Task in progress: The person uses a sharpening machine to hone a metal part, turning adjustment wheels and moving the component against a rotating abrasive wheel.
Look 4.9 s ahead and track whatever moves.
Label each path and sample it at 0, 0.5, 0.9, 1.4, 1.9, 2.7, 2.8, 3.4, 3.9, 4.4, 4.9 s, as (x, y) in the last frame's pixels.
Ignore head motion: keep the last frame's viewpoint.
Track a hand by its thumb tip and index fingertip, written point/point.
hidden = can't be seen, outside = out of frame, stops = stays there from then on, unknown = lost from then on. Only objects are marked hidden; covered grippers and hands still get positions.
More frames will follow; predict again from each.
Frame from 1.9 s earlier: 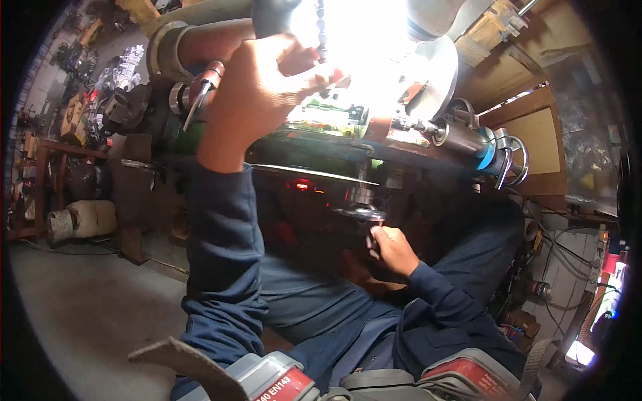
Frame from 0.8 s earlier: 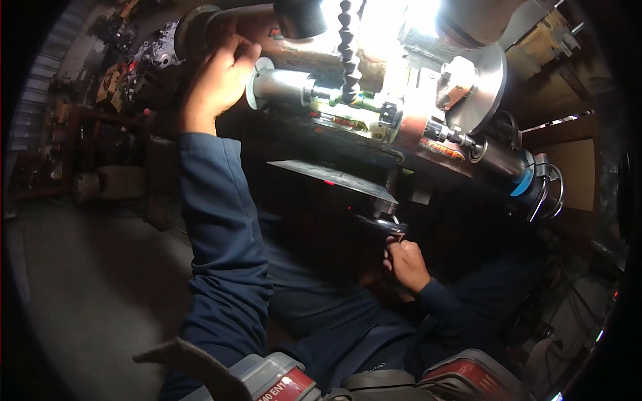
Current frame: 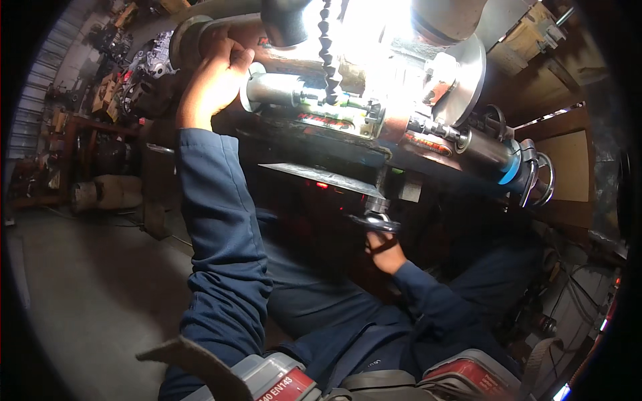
pivoting work carriage holding a metal shaft: (373, 112) (371, 113) (368, 113) (364, 112) (363, 112) (349, 112) (341, 113) (308, 127) (312, 128) (314, 128) (323, 124)
left hand: (248, 54)/(233, 32) (244, 49)/(228, 31) (243, 48)/(225, 25) (243, 49)/(229, 30) (242, 53)/(235, 42) (234, 54)/(229, 52) (225, 59)/(222, 52) (194, 93)/(195, 78) (200, 95)/(197, 91) (199, 105)/(198, 103) (204, 92)/(207, 96)
right hand: (367, 236)/(368, 242) (334, 235)/(333, 225) (372, 242)/(372, 246) (393, 237)/(384, 235) (393, 220)/(385, 241) (382, 228)/(370, 207) (377, 231)/(366, 204) (369, 234)/(368, 213) (358, 232)/(372, 215) stops

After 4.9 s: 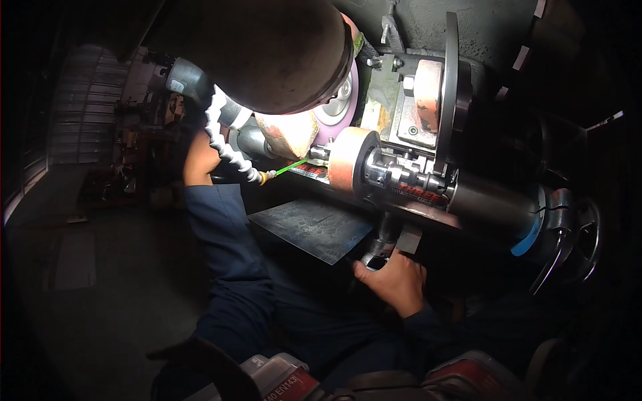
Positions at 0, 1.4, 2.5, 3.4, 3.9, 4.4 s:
pivoting work carriage holding a metal shaft: (333, 156) (351, 142) (350, 141) (357, 135) (362, 135) (368, 138)
left hand: (219, 141)/(222, 144) (231, 107)/(232, 105) (231, 106)/(232, 105) (233, 104)/(234, 99) (239, 102)/(233, 92) (238, 99)/(226, 79)
right hand: (360, 266)/(390, 247) (354, 266)/(397, 246) (353, 262)/(392, 250) (515, 302)/(539, 271) (600, 221)/(605, 201) (592, 251)/(605, 232)

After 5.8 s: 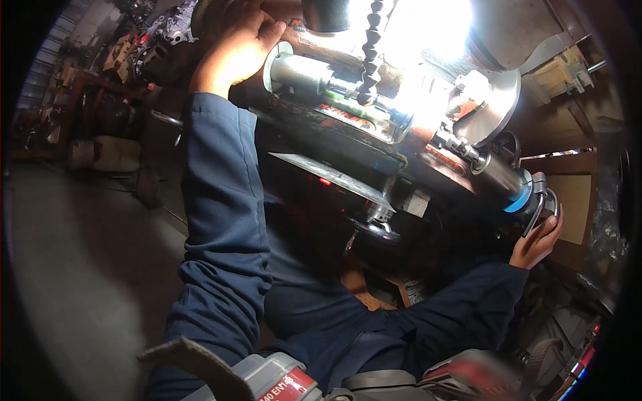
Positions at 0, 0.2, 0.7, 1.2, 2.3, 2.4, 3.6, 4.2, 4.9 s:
pivoting work carriage holding a metal shaft: (400, 114) (400, 114) (399, 120) (411, 122) (402, 125) (405, 126) (400, 118) stops
left hand: (280, 23)/(267, 16) (280, 26)/(275, 32) (266, 34)/(265, 31) (144, 52)/(177, 36) (206, 16)/(239, 22) (235, 12)/(251, 25) (277, 27)/(267, 30) stops
right hand: (554, 214)/(558, 203) (566, 212)/(576, 203) (529, 180)/(525, 180) (532, 183)/(529, 181) (532, 182)/(530, 179) (532, 182)/(530, 180) (554, 208)/(559, 201) (554, 202)/(559, 195) (553, 190)/(554, 184)

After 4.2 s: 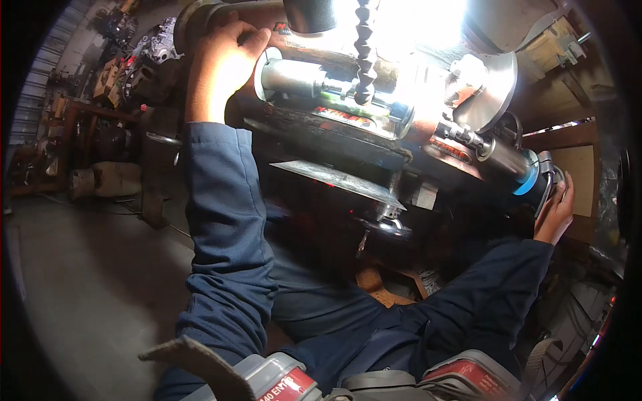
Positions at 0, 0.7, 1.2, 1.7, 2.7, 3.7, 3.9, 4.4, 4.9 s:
pivoting work carriage holding a metal shaft: (401, 112) (403, 111) (404, 112) (402, 111) (402, 112) (404, 110) (402, 116) (414, 118) (405, 118)
left hand: (266, 33)/(253, 34) (266, 32)/(255, 36) (266, 31)/(254, 34) (266, 32)/(254, 35) (242, 27)/(249, 32) (181, 36)/(211, 38) (187, 36)/(216, 41) (150, 55)/(186, 42) (186, 35)/(228, 33)
right hand: (563, 180)/(567, 172) (560, 167)/(560, 161) (553, 161)/(549, 162) (557, 168)/(554, 165) (563, 193)/(568, 184) (571, 198)/(576, 187) (564, 153)/(562, 141) (538, 157)/(532, 155) (541, 161)/(534, 158)

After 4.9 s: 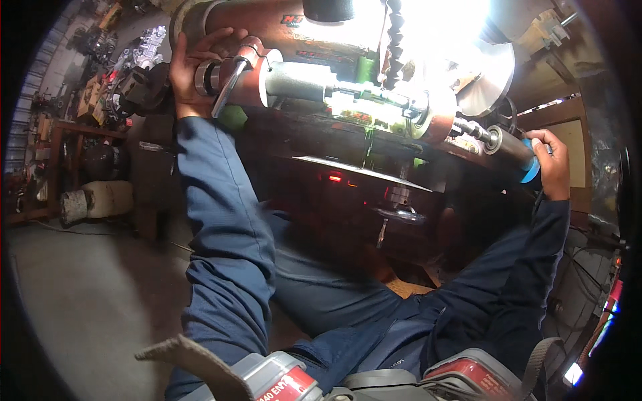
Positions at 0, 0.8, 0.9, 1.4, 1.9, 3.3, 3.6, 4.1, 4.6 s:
left hand: (180, 36)/(226, 32) (274, 43)/(260, 40) (274, 40)/(255, 35) (269, 31)/(258, 37) (270, 30)/(261, 36) (276, 29)/(261, 29) (288, 28)/(271, 25) (267, 35)/(251, 28) (265, 36)/(253, 31)
right hand: (536, 139)/(530, 138) (535, 138)/(528, 137) (542, 134)/(533, 132) (572, 162)/(559, 142) (569, 162)/(561, 143) (564, 162)/(562, 156) (565, 160)/(563, 153) (561, 147)/(558, 143) (556, 138)/(553, 139)

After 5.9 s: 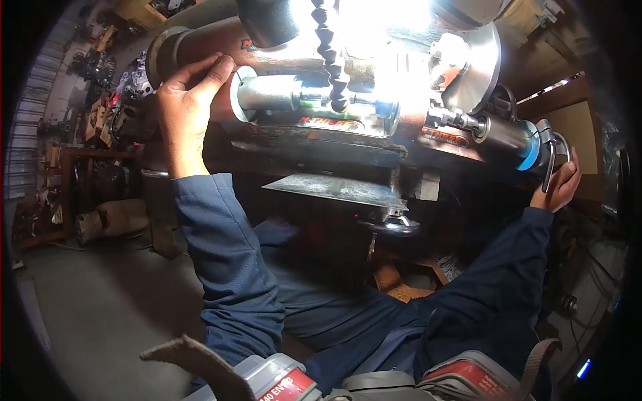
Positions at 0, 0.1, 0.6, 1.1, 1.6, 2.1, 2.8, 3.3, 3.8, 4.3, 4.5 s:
left hand: (228, 62)/(220, 57) (229, 62)/(222, 57) (221, 62)/(220, 58) (152, 82)/(181, 74) (165, 77)/(192, 71) (161, 79)/(190, 74) (154, 80)/(182, 71) (156, 79)/(184, 71) (158, 77)/(186, 71) (155, 78)/(182, 69) (137, 90)/(161, 77)
right hand: (573, 162)/(572, 149) (573, 165)/(572, 152) (572, 172)/(572, 158) (571, 173)/(572, 157) (571, 172)/(572, 157) (572, 172)/(574, 158) (572, 163)/(571, 149) (567, 137)/(563, 132) (558, 126)/(554, 129) (575, 162)/(573, 147) (573, 167)/(573, 150)

